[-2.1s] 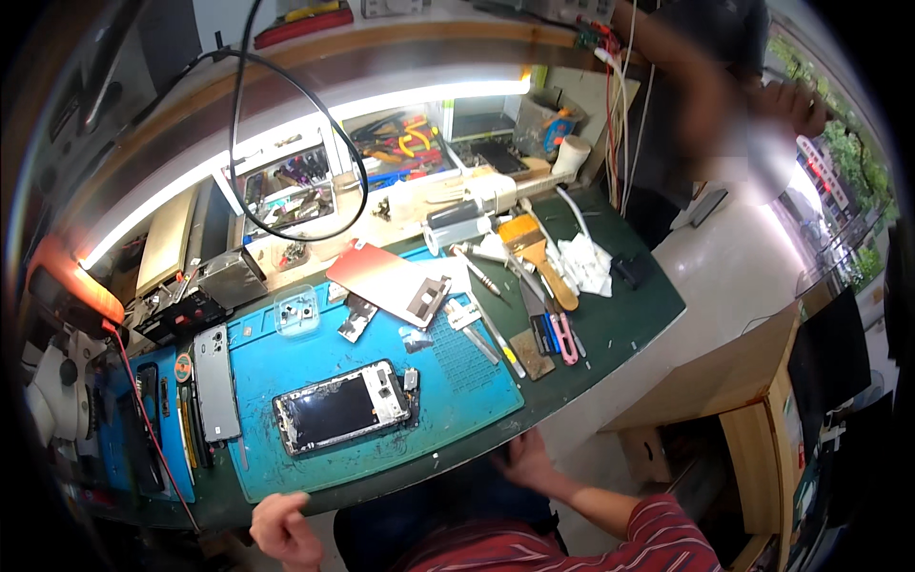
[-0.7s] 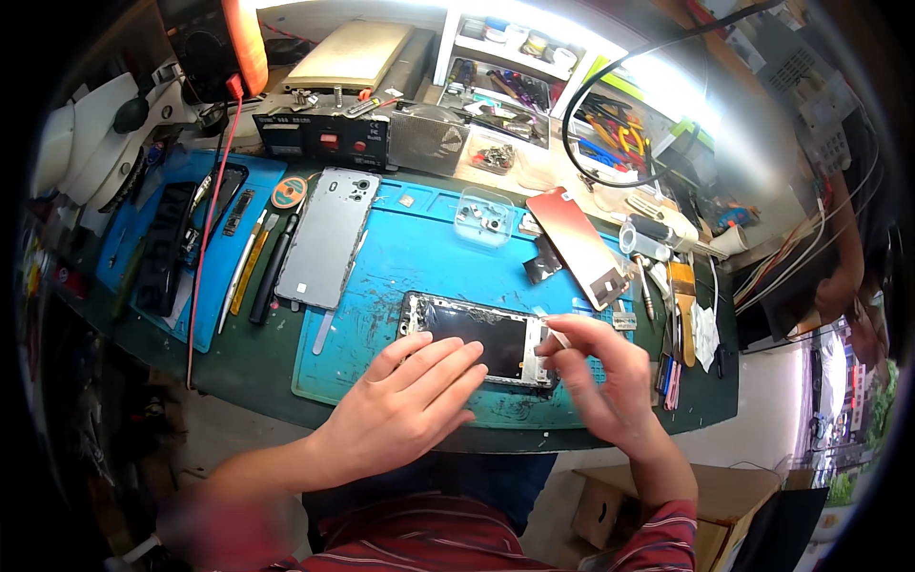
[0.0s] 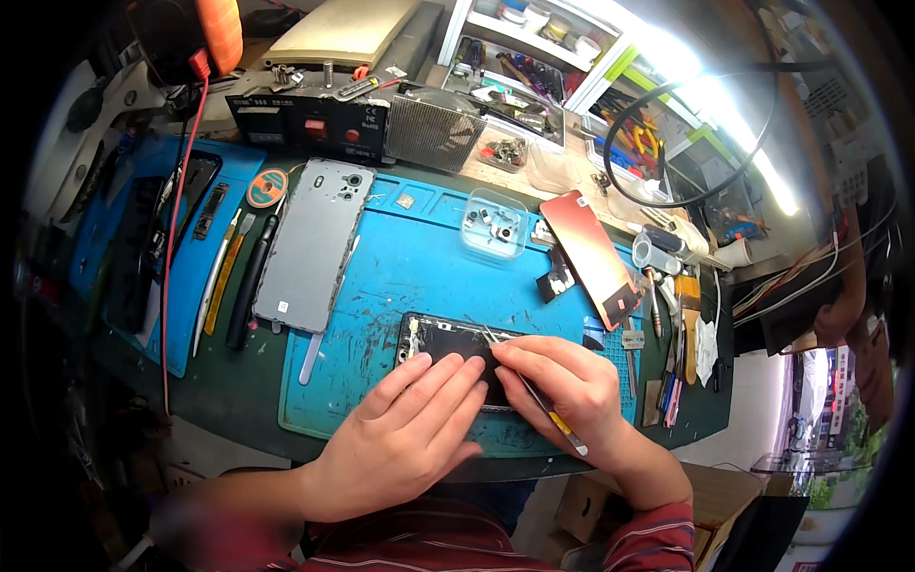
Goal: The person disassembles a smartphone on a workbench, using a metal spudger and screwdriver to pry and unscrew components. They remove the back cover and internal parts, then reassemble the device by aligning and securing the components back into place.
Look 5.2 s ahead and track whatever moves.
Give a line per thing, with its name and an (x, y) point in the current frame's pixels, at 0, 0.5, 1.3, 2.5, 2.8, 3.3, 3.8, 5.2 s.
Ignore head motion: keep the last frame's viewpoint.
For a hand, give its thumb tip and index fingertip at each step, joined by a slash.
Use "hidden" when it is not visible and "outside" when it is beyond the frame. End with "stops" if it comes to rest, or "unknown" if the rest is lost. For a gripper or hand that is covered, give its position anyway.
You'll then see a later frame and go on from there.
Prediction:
metal tweezers with yellow band: (538, 398) (525, 401) (527, 388) (555, 372) (542, 361) (542, 347) (541, 352) (535, 358)
left hand: (463, 449)/(477, 387) (464, 446)/(475, 386) (463, 436)/(471, 382) (457, 405)/(467, 376) (439, 331)/(446, 317) (447, 328)/(454, 318) (438, 318)/(441, 313) (403, 528)/(384, 511)
right hand: (506, 373)/(501, 351) (494, 372)/(494, 347) (496, 364)/(502, 345) (500, 354)/(506, 339) (493, 348)/(496, 335) (494, 345)/(491, 332) (512, 333)/(503, 328) (500, 342)/(501, 340)

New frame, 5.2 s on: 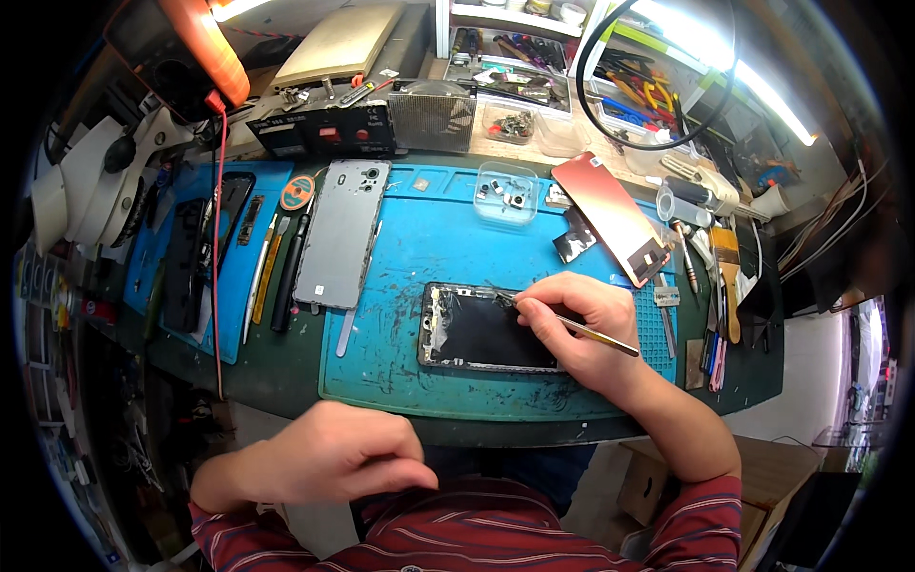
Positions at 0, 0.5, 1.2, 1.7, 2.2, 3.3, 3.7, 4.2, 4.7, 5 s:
left hand: (427, 489)/(412, 473) (469, 370)/(472, 358) (478, 380)/(478, 368) (479, 379)/(479, 367) (434, 462)/(450, 444) (476, 364)/(478, 345) (475, 365)/(476, 346) (476, 372)/(475, 354) (470, 295)/(470, 282) (469, 294)/(467, 281)
right hand: (524, 306)/(526, 304) (528, 319)/(527, 302) (521, 319)/(516, 301) (527, 318)/(521, 300) (532, 313)/(523, 298) (522, 314)/(517, 296) (514, 315)/(505, 297) (510, 315)/(503, 297) (503, 313)/(497, 292) (508, 306)/(504, 290)

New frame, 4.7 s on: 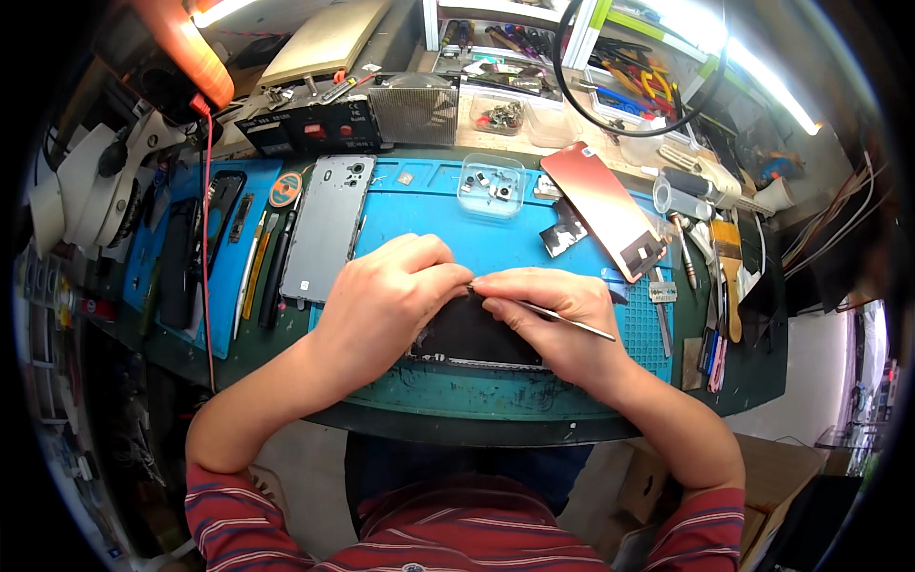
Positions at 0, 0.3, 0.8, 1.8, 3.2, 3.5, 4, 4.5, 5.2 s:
metal tweezers with yellow band: (546, 313) (549, 311) (525, 332) (527, 330) (488, 484) (513, 495) (488, 495) (546, 494) (591, 489)
left hand: (454, 291)/(454, 278) (454, 290)/(451, 276) (441, 281)/(440, 272) (398, 246)/(403, 257) (442, 463)/(475, 449) (451, 467)/(491, 459) (430, 450)/(441, 443) (329, 421)/(333, 449) (570, 466)/(575, 481)
right hand: (488, 309)/(481, 287) (492, 302)/(488, 286) (483, 321)/(471, 286) (485, 316)/(477, 292) (470, 490)/(433, 476) (483, 484)/(461, 476) (462, 487)/(454, 476) (562, 462)/(575, 397) (570, 481)/(577, 470)

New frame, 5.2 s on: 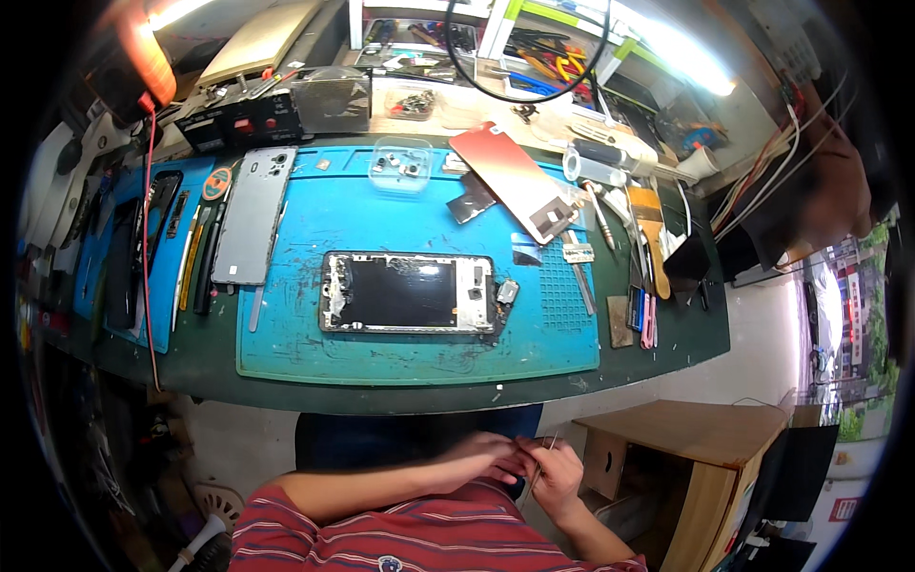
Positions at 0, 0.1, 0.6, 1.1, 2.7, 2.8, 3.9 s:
metal tweezers with yellow band: (542, 463) (539, 471) (559, 479) (580, 486) (521, 341) (519, 337) (525, 321)
left hand: (516, 442)/(524, 458) (516, 451)/(523, 462) (471, 443)/(479, 437) (438, 385)/(460, 338) (429, 359)/(443, 278) (430, 360)/(444, 278) (436, 358)/(452, 277)
right hand: (519, 458)/(523, 445) (528, 453)/(531, 442) (555, 368)/(548, 367) (561, 465)/(553, 452) (494, 315)/(491, 293) (493, 315)/(492, 293) (497, 289)/(491, 276)

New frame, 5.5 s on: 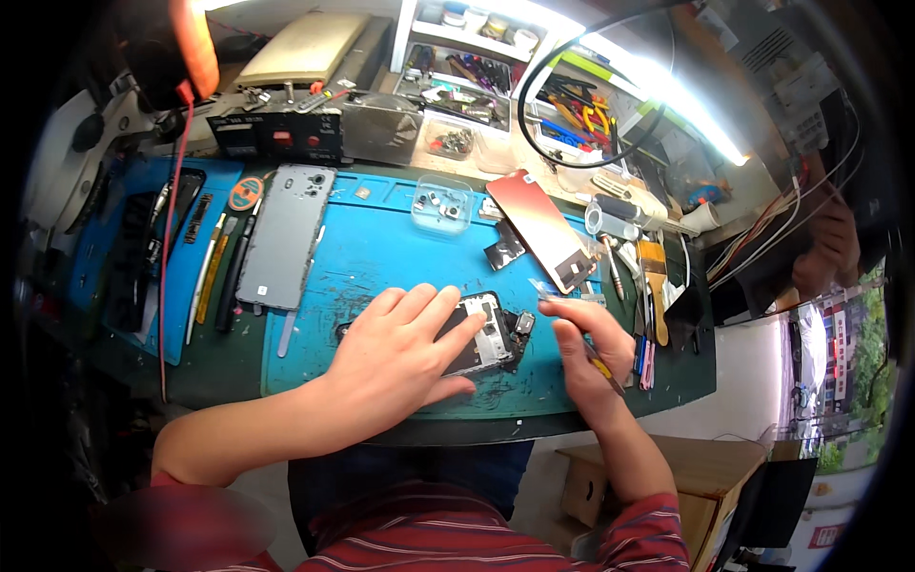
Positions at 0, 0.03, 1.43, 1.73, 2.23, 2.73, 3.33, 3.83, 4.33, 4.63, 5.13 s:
metal tweezers with yellow band: (590, 353) (593, 350) hidden hidden hidden hidden hidden hidden (630, 348) stops
copper-backed phone screen panel: (540, 230) (540, 230) (571, 221) (572, 226) (522, 125) (500, 117) (487, 124) stops
green rotary tool: hidden hidden (101, 294) (101, 294) (101, 294) (101, 294) (101, 294) (101, 294) (111, 265) (102, 284) (242, 489)
left hand: (460, 389)/(480, 317) (461, 388)/(481, 316) (321, 480)/(323, 435) (327, 480)/(337, 444) (308, 478)/(316, 444) (183, 427)/(172, 389) (51, 283)/(33, 296) unknown
right hand: (548, 322)/(550, 306) (559, 321)/(563, 307) (569, 247)/(597, 213) (566, 253)/(587, 228) (506, 150)/(542, 138) (525, 141)/(548, 124) (624, 334)/(649, 303) (616, 382)/(646, 356) (625, 381)/(637, 358) (613, 376)/(615, 354) (281, 480)/(253, 438)

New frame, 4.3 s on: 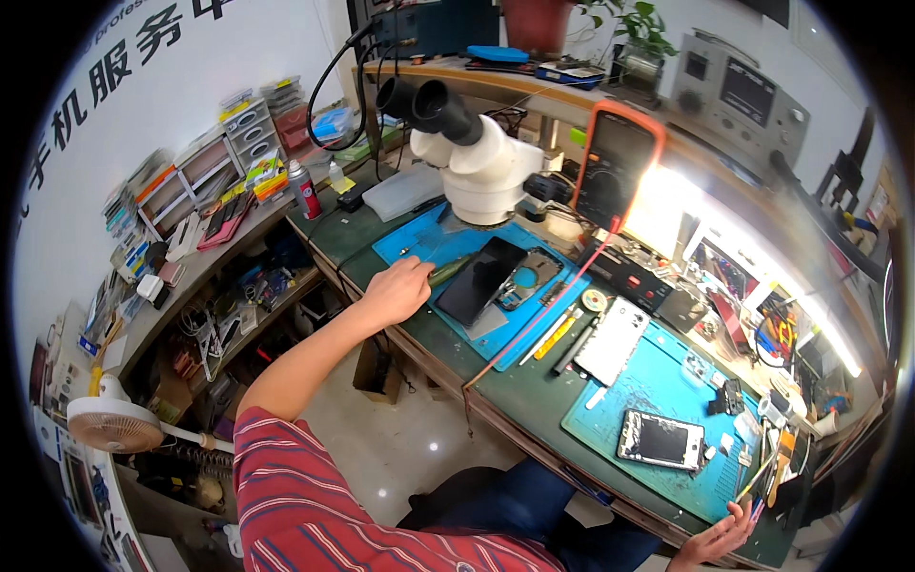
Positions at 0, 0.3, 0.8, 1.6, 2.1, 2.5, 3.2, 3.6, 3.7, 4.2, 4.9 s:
green rotary tool: (446, 270) (429, 275) (487, 472) (429, 465) (409, 435) (410, 454) hidden hidden hidden hidden (403, 464)
left hand: (420, 283)/(422, 267) (425, 289)/(412, 270) (490, 490)/(472, 457) (417, 441)/(443, 447) (406, 423)/(428, 433) (411, 435)/(432, 448) (402, 460)/(420, 454) (406, 456)/(423, 451) (400, 457)/(416, 451) (406, 458)/(423, 454) (398, 469)/(410, 465)
right hand: (732, 517)/(745, 504) (727, 510)/(733, 498) (500, 485)/(508, 447) (431, 447)/(415, 464) (407, 444)/(411, 447) (405, 458)/(407, 459) (391, 474)/(410, 480) stops

